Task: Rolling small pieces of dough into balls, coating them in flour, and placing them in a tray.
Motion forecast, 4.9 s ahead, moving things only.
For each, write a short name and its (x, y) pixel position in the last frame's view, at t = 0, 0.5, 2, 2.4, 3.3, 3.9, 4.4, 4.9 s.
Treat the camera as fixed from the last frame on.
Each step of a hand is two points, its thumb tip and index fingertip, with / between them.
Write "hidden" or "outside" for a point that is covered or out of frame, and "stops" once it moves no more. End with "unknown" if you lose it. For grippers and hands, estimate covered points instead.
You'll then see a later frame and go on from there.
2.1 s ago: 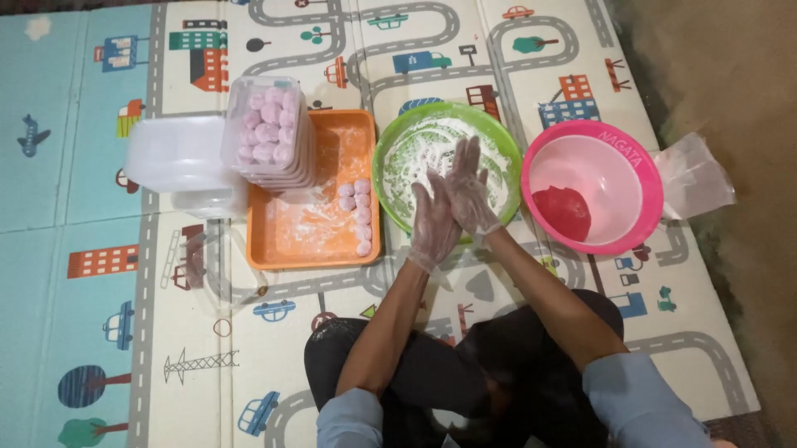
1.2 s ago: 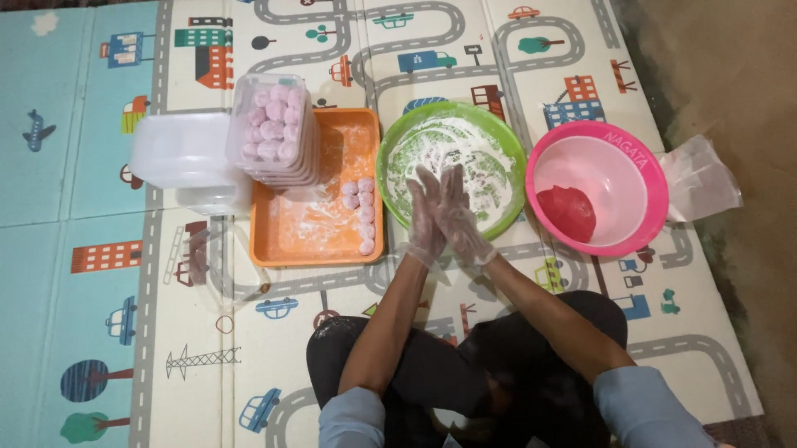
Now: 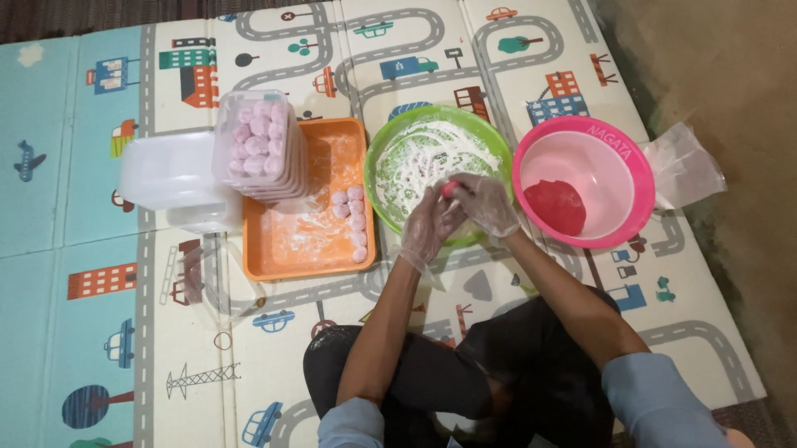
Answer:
small dough ball: (450, 190) (451, 197) (427, 183) hidden hidden hidden hidden hidden
left hand: (429, 180)/(447, 176) (410, 194)/(416, 207) (403, 201)/(407, 195) (401, 202)/(405, 196) (400, 204)/(403, 198) (403, 201)/(403, 204) (403, 202)/(407, 197) (404, 201)/(409, 196)
right hand: (445, 193)/(440, 182) (456, 203)/(451, 195) (430, 177)/(427, 159) (421, 182)/(418, 165) (416, 189)/(427, 189) (426, 201)/(428, 190) (426, 189)/(434, 182) (431, 191)/(437, 183)

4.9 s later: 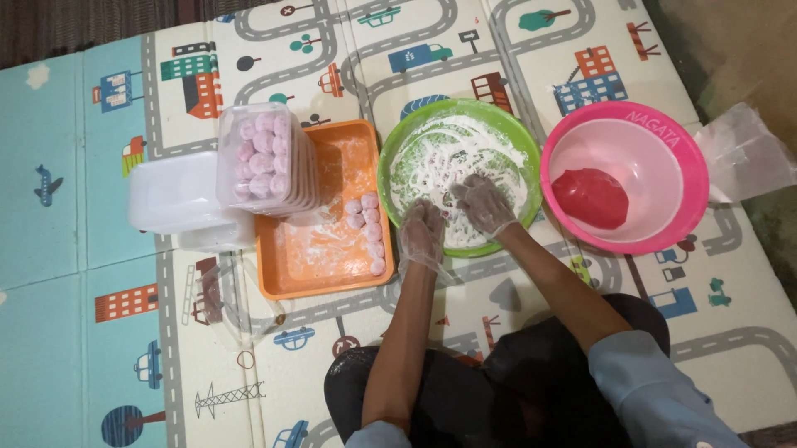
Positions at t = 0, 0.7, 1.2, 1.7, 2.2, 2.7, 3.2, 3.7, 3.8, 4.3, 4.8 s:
left hand: (423, 209)/(427, 203) (418, 204)/(426, 195) (416, 201)/(422, 189) (400, 200)/(405, 186) (390, 200)/(392, 183) (423, 184)/(425, 183) (357, 220)/(364, 224) (355, 221)/(346, 232) (355, 211)/(344, 221) (354, 235)/(342, 226) (352, 230)/(343, 223)
right hand: (451, 196)/(458, 186) (450, 195)/(444, 189) (435, 197)/(431, 181) (479, 220)/(453, 180) (457, 186)/(450, 182) (438, 202)/(433, 194) (427, 213)/(422, 208) (439, 214)/(430, 208) (440, 217)/(432, 211) (411, 246)/(406, 245) (369, 276)/(381, 279)

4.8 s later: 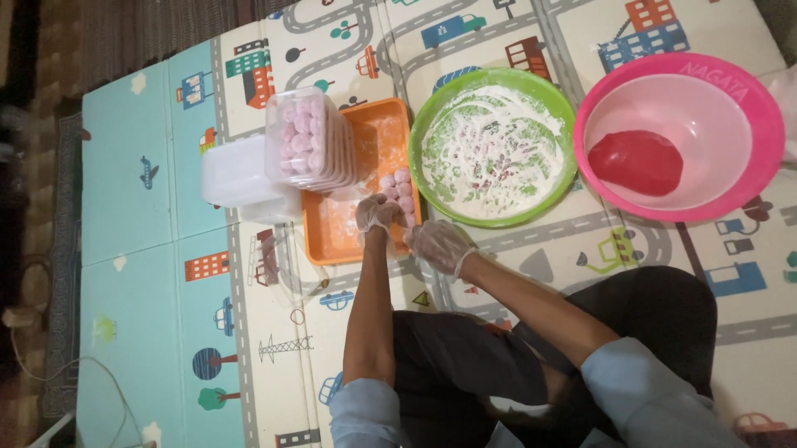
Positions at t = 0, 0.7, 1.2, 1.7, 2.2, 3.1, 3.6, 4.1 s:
large red dough lump: (635, 162) (635, 162) (635, 162) (621, 158) (628, 156) (620, 160) stops
left hand: (396, 206)/(389, 200) (396, 197)/(389, 194) (430, 155)/(429, 151) (571, 173)/(562, 149) (605, 181)/(585, 137) (606, 182)/(587, 138) (599, 186)/(577, 139) (603, 174)/(582, 148)
right hand: (410, 248)/(422, 252) (418, 243)/(427, 244) (528, 147)/(517, 144) (608, 177)/(592, 154) (601, 163)/(595, 153) (590, 145)/(587, 143) (593, 145)/(582, 145) (586, 144)/(577, 140)

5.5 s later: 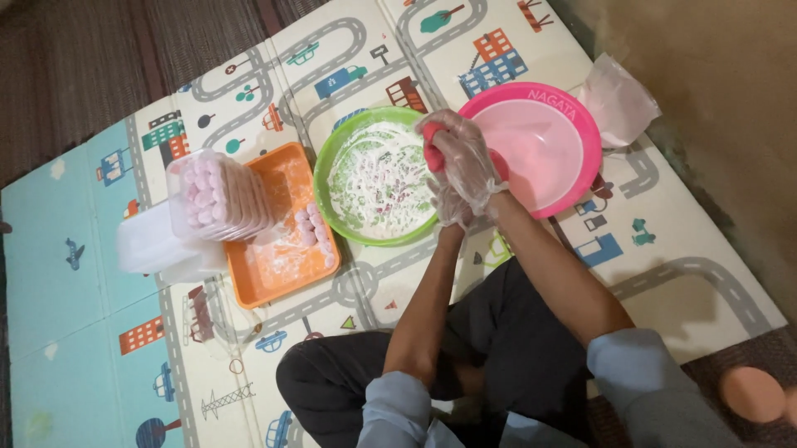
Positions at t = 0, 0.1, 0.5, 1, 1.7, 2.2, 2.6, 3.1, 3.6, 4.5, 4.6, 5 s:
small dough ball: hidden hidden (414, 167) (401, 203) hidden hidden hidden hidden hidden hidden (358, 223) (357, 215)
left hand: (472, 182)/(464, 169) (473, 181)/(465, 167) (408, 178)/(422, 176) (386, 181)/(401, 183) (395, 197)/(404, 198) (389, 203)/(391, 198) (377, 202)/(375, 190) (382, 204)/(377, 185) (369, 202)/(367, 176) (360, 207)/(346, 193) (356, 201)/(345, 188) (324, 193)/(331, 181)
right hand: (430, 133)/(417, 129) (428, 135)/(416, 127) (413, 157)/(406, 146) (394, 179)/(378, 173) (416, 204)/(388, 167) (409, 201)/(375, 176) (358, 217)/(344, 187) (340, 210)/(331, 182) (342, 214)/(329, 179) (388, 186)/(367, 164) (358, 209)/(347, 181) (355, 230)/(349, 209)

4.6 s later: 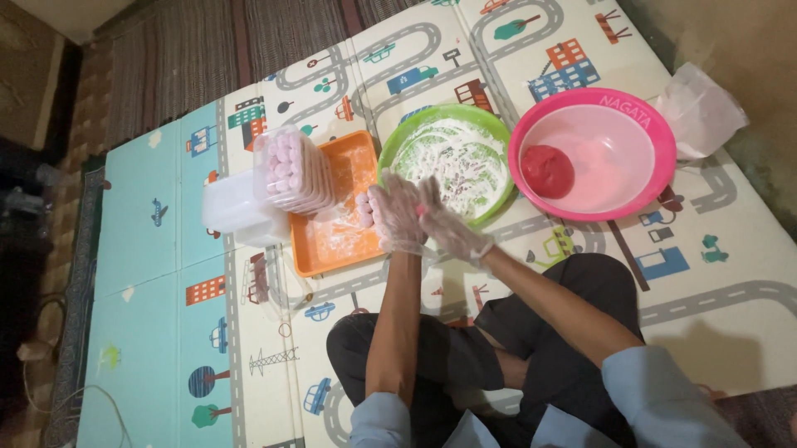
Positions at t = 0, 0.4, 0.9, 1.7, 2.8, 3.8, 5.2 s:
small dough ball: (421, 209) (420, 202) (426, 189) (439, 204) hidden hidden hidden
left hand: (423, 188)/(413, 175) (399, 173)/(405, 165) (421, 193)/(418, 182) (438, 204)/(431, 199) (445, 213)/(445, 208) (448, 227)/(450, 221) (448, 229)/(452, 225)
right hand: (424, 195)/(415, 170) (416, 216)/(414, 195) (420, 201)/(414, 182) (453, 201)/(447, 193) (452, 222)/(451, 223) (457, 219)/(468, 223) (468, 217)/(473, 220)

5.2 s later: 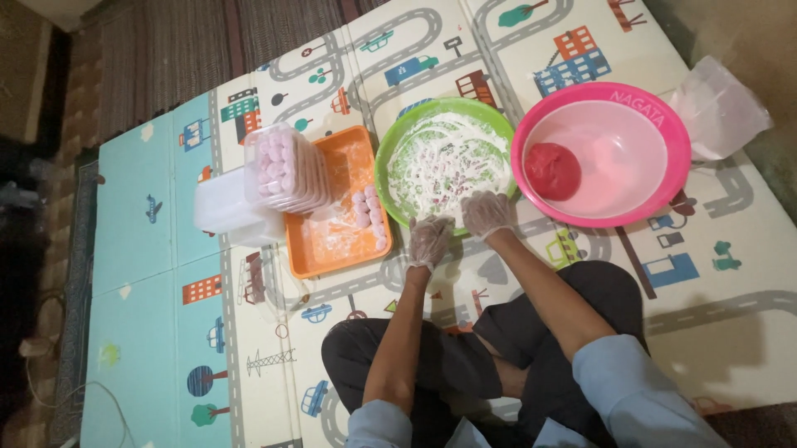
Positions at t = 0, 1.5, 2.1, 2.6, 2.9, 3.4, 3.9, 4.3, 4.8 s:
large red dough lump: (552, 171) (552, 171) (552, 171) (552, 171) (552, 171) (552, 171) (552, 171) (552, 171) (566, 163)
left hand: (449, 227)/(453, 222) (447, 226)/(449, 215) (435, 205)/(438, 194) (432, 196)/(432, 181) (420, 196)/(428, 197) (400, 210)/(392, 202) (381, 224)/(380, 221) (372, 208)/(376, 196) (403, 192)/(399, 189)
right hand: (469, 214)/(474, 217) (467, 210)/(470, 212) (435, 200)/(433, 203) (430, 210)/(432, 205) (430, 223)/(425, 203) (428, 220)/(418, 209) (431, 212)/(423, 206) (444, 200)/(437, 195) (530, 152)/(525, 141)

